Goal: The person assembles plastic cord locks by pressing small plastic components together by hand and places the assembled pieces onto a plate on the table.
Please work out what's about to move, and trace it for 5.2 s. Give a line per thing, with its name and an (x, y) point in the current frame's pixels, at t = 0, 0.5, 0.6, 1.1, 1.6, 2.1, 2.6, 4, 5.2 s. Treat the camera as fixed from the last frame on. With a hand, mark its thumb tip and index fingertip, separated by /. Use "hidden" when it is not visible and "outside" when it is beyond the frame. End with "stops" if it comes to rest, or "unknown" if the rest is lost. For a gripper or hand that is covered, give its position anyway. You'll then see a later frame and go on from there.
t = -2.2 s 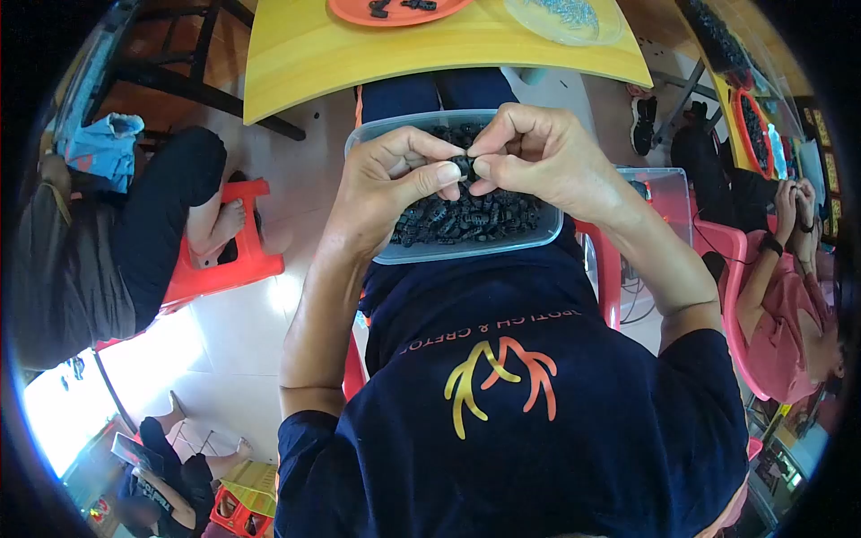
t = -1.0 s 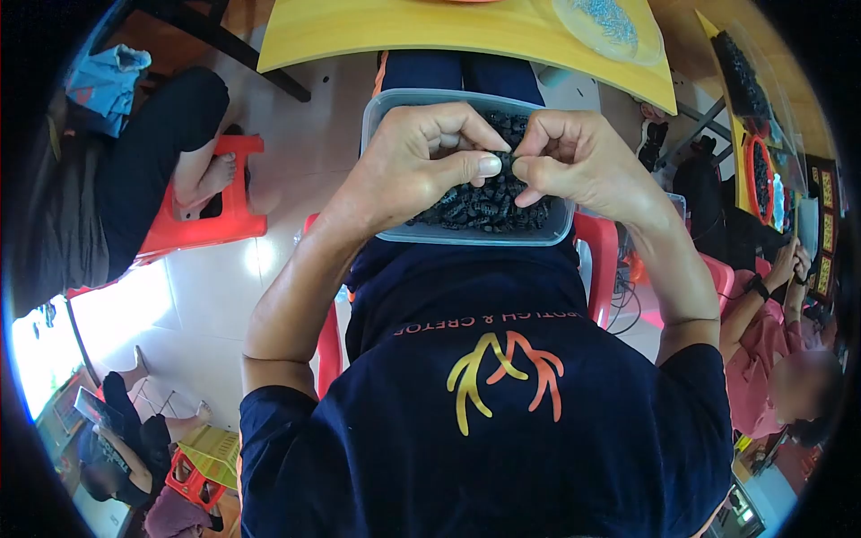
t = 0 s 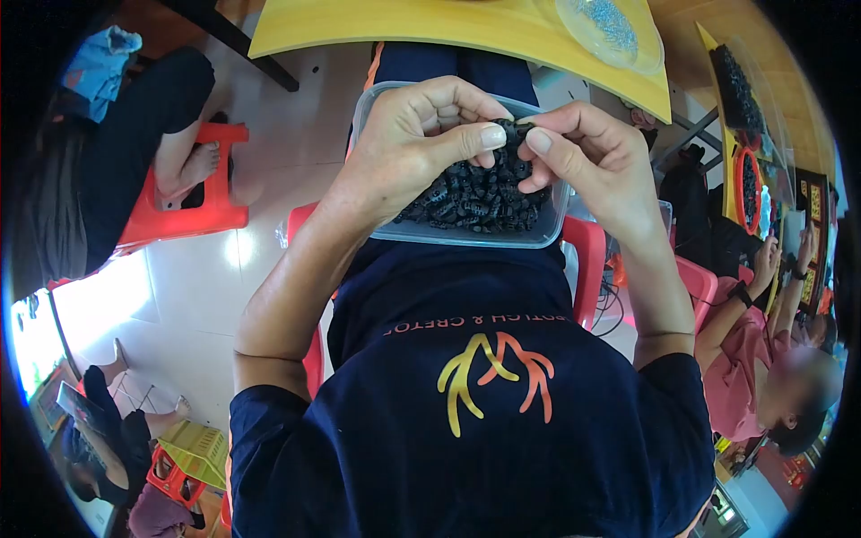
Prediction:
black plastic cord lock: (514, 133) (517, 141) (518, 142) (517, 150) (508, 144) (531, 148) (542, 147) (528, 152) hidden
left hand: (500, 136)/(503, 121) (510, 149)/(513, 132) (508, 148)/(511, 131) (505, 155)/(512, 140) (499, 143)/(505, 133) (517, 154)/(521, 137) (525, 164)/(542, 132) (522, 168)/(526, 140) unknown
right hand: (537, 136)/(526, 134) (536, 146)/(532, 160) (540, 147)/(534, 162) (529, 158)/(541, 157) (520, 153)/(530, 154) (553, 140)/(517, 161) (576, 131)/(546, 167) (536, 153)/(555, 161) (541, 134)/(537, 127)

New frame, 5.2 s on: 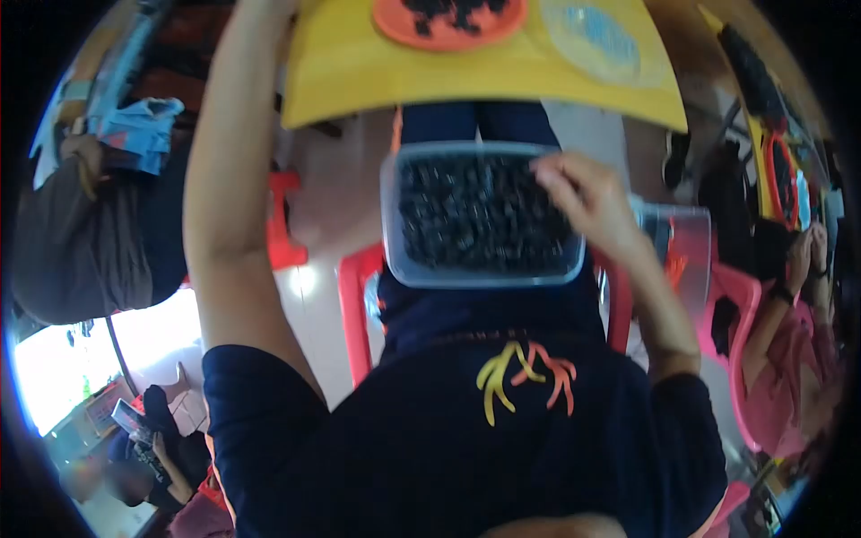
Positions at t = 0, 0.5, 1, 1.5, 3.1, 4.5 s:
left hand: outside (425, 187)/(442, 177) (471, 205)/(477, 196) (467, 184)/(477, 179) outside (470, 215)/(479, 199)
right hand: (547, 178)/(544, 171) (489, 221)/(481, 207) (488, 215)/(497, 192) (503, 198)/(510, 192) (471, 219)/(463, 204) (489, 210)/(506, 200)

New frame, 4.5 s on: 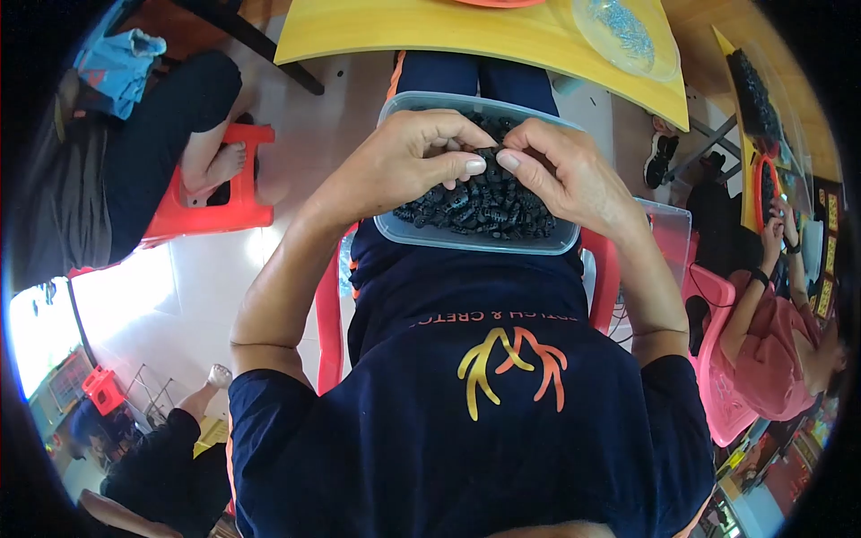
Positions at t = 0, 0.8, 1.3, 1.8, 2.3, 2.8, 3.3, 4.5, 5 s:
black plastic cord lock: (490, 156) (474, 161) (496, 164) (494, 161) (493, 169) (491, 163) (504, 161) (512, 159) (510, 156)
left hand: (480, 165)/(489, 151) (463, 168)/(477, 160) (485, 171)/(489, 155) (483, 165)/(485, 153) (480, 172)/(485, 162) (482, 167)/(488, 159) (489, 165)/(498, 153) (498, 166)/(505, 152) (495, 163)/(501, 147)
right hand: (504, 162)/(519, 156) (528, 162)/(518, 167) (520, 160)/(504, 168) (519, 162)/(504, 174) (508, 171)/(501, 187) (503, 172)/(514, 170) (518, 164)/(516, 174) (530, 157)/(520, 164) (521, 159)/(528, 165)

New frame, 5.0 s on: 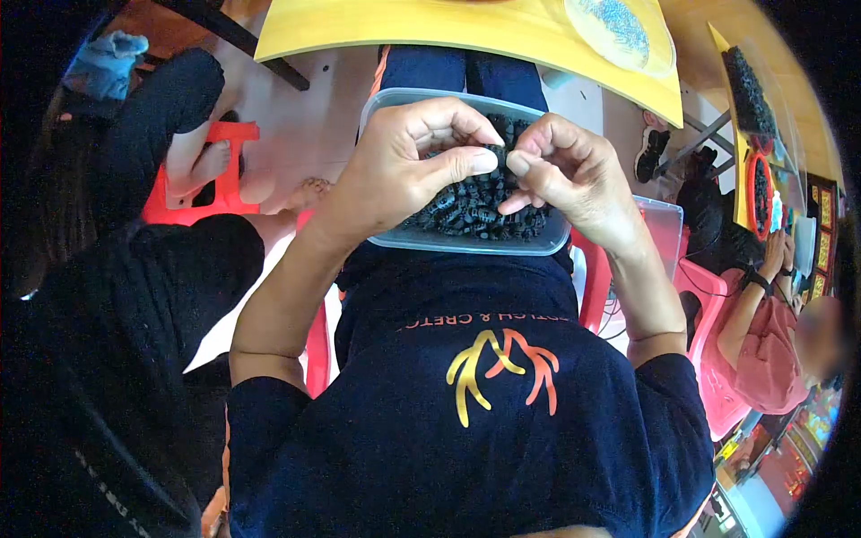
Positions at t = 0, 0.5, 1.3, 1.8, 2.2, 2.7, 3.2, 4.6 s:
black plastic cord lock: (499, 156) (507, 158) (529, 179) (514, 162) (506, 158) (524, 163) (537, 177) hidden
left hand: (484, 164)/(491, 146) (492, 159)/(494, 148) (515, 184)/(517, 169) (501, 162)/(501, 153) (499, 167)/(501, 149) (508, 161)/(515, 145) (517, 192)/(542, 158) (443, 48)/(450, 40)
right hand: (511, 160)/(519, 166) (529, 157)/(498, 155) (560, 162)/(497, 171) (532, 157)/(520, 175) (510, 167)/(518, 160) (553, 159)/(491, 158) (577, 167)/(504, 168) (521, 155)/(524, 158)

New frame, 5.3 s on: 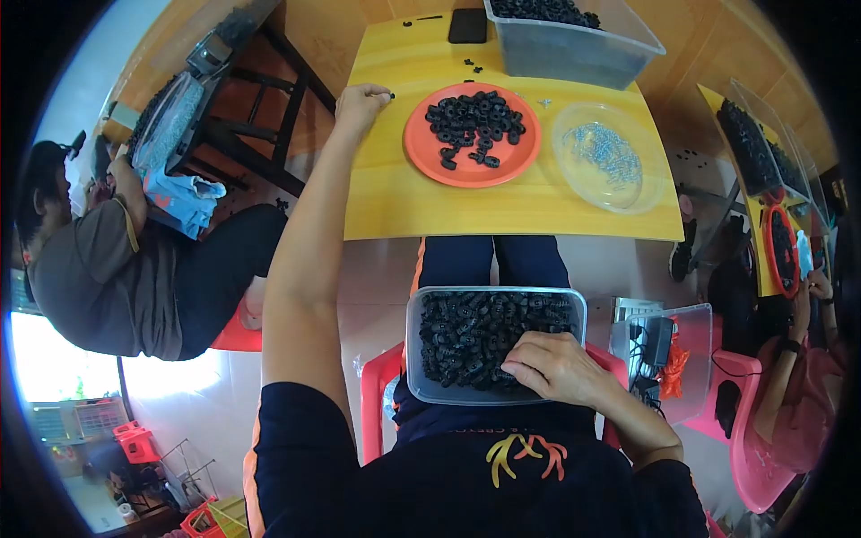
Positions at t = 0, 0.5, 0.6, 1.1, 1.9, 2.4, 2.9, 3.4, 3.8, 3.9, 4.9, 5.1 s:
black plastic cord lock: hidden hidden hidden hidden (475, 339) (476, 358) (469, 365) (486, 361) (486, 362) (484, 364) (498, 355) (493, 350)
left hand: (386, 96)/(386, 95) (363, 90)/(366, 86) (362, 111)/(365, 104) (395, 334)/(404, 320) (467, 352)/(467, 334) (475, 368)/(480, 357) (463, 374)/(469, 361) (478, 366)/(481, 351) (476, 369)/(479, 356) (475, 370)/(479, 357) (485, 360)/(492, 347) (485, 355)/(492, 338)
right hand: (509, 370)/(516, 364) (529, 345)/(529, 333) (528, 343)/(525, 331) (476, 374)/(471, 363) (485, 350)/(480, 342) (480, 362)/(501, 351) (502, 355)/(502, 355) (498, 354)/(504, 362) (491, 362)/(502, 359) (488, 366)/(500, 360) (505, 351)/(505, 370) (505, 342)/(504, 361)

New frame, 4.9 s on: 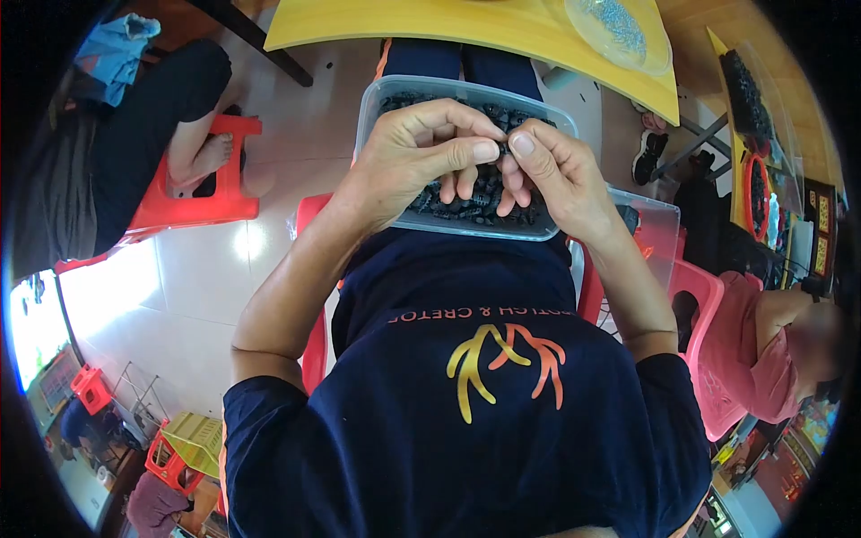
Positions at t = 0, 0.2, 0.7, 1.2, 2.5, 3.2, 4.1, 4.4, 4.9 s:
black plastic cord lock: (503, 148) (494, 144) (487, 143) (479, 147) (512, 155) (528, 151) outside outside hidden
left hand: (485, 152)/(494, 139) (484, 146)/(492, 130) (473, 144)/(483, 135) (471, 150)/(474, 139) (502, 179)/(512, 144) (515, 166)/(526, 137) (442, 65)/(444, 58) outside outside
right hand: (520, 135)/(508, 174) (517, 129)/(503, 165) (503, 132)/(499, 163) (488, 144)/(484, 161) (548, 132)/(493, 161) (554, 127)/(500, 150) (519, 113)/(525, 133) (464, 193)/(484, 185) (501, 168)/(506, 157)

